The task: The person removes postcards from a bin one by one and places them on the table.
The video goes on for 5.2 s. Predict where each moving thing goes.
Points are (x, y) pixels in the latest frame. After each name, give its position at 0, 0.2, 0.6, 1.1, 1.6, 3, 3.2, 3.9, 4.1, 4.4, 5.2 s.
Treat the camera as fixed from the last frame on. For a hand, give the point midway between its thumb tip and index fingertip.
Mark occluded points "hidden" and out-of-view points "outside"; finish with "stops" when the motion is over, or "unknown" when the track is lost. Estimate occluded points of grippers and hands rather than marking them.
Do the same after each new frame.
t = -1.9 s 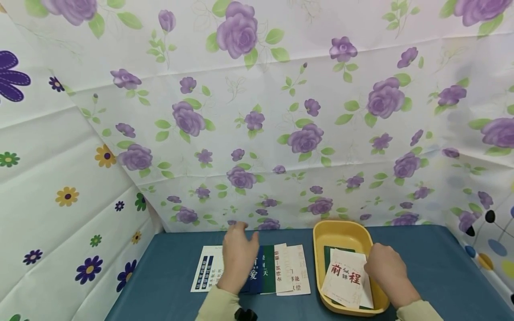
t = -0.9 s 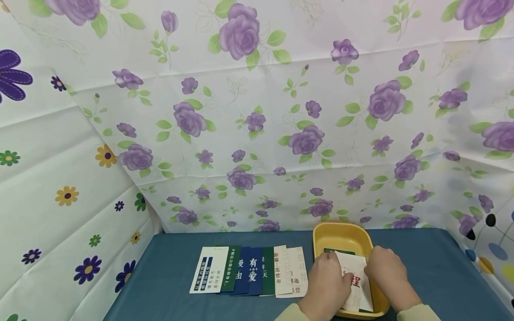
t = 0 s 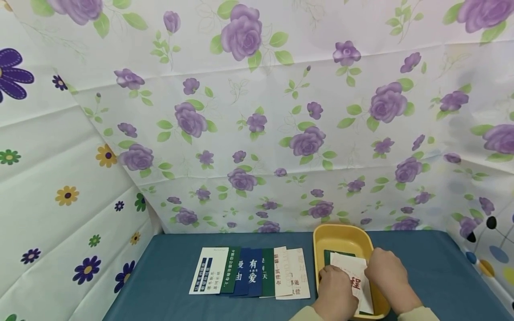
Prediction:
cream postcard with large red characters: (352, 280) (352, 281) (352, 281) (352, 280) (352, 280) (341, 264) (325, 252) (267, 232) (253, 230) (231, 234) (200, 247)
left hand: (340, 283) (340, 285) (340, 285) (335, 276) (331, 272) (324, 257) (309, 245) (254, 228) (239, 228) (219, 231) (186, 243)

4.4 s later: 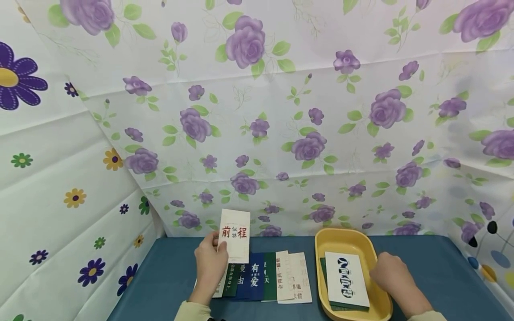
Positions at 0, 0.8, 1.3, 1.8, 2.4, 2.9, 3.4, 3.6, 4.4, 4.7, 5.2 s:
cream postcard with large red characters: (234, 236) (204, 249) (204, 263) (206, 269) stops
left hand: (221, 234) (189, 246) (186, 259) (188, 267) (191, 273) (191, 276) (193, 262) (201, 249) (263, 227) (288, 229) (324, 249)

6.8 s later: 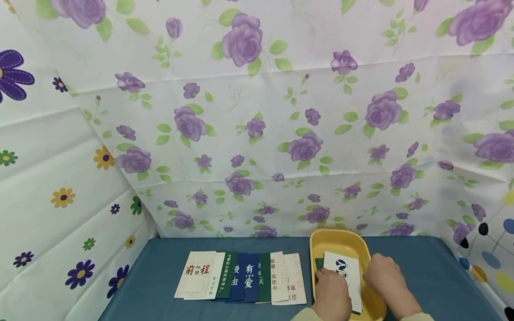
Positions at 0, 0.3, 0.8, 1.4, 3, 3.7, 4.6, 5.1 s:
white postcard with large blue characters: (346, 276) (348, 277) (350, 275) (347, 278) (290, 238) (236, 228) (190, 241) (179, 253)
left hand: (336, 286) (333, 284) (329, 270) (330, 275) (275, 235) (223, 227) (175, 242) (162, 252)

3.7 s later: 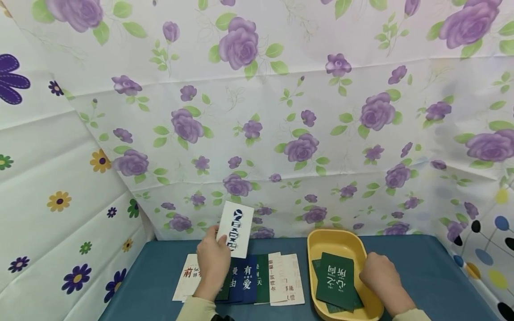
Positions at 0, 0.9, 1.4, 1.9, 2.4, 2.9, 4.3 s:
white postcard with large blue characters: (234, 229) (188, 243) (177, 255) (182, 267) (185, 270) (185, 273) (183, 276)
left hand: (221, 228) (173, 244) (159, 254) (166, 264) (168, 269) (169, 275) (231, 236)

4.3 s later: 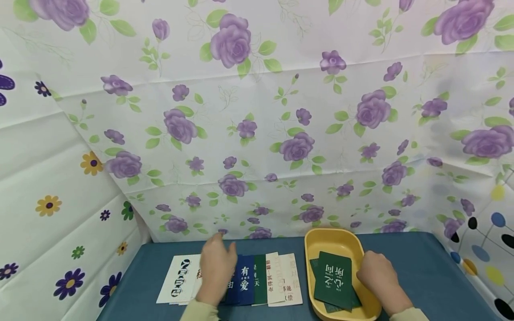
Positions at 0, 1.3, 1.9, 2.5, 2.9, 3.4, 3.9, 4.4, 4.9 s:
dark green postcard with large white characters: (333, 280) (339, 272) (339, 273) (341, 272) (343, 273) (342, 279) (334, 275) (318, 256) (276, 240)
left hand: (227, 237) (332, 274) (332, 280) (330, 277) (325, 262) (325, 269) (318, 265) (302, 244) (261, 231)

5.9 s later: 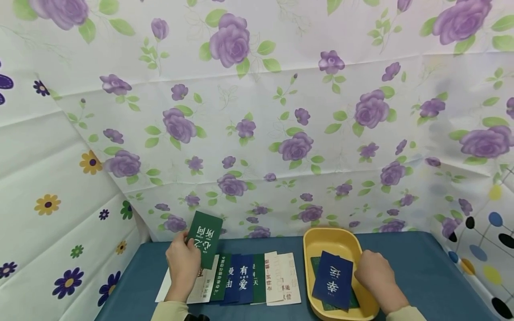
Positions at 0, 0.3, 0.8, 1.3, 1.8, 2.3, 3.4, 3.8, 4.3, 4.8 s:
dark green postcard with large white characters: (203, 238) (187, 243) (163, 252) (170, 267) (173, 271) (174, 274) (170, 275) stops
left hand: (189, 233) (173, 238) (147, 248) (154, 260) (160, 268) (159, 271) (215, 241) (277, 243) (316, 252) (323, 263)

